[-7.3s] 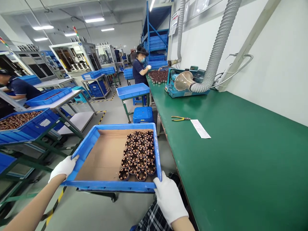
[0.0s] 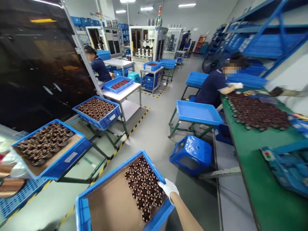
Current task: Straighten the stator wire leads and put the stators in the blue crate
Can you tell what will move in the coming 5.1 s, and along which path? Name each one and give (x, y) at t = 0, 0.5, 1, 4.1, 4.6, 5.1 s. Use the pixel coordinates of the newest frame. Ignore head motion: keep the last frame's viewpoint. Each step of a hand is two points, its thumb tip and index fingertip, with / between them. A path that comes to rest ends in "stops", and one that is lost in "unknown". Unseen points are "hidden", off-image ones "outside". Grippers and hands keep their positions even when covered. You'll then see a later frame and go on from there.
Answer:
blue crate partly filled with stators: (124, 199) (100, 227) (107, 207) (144, 129) (140, 120) (140, 120)
right hand: (160, 183)/(160, 184) (141, 183)/(142, 182) (147, 173)/(148, 174) unknown

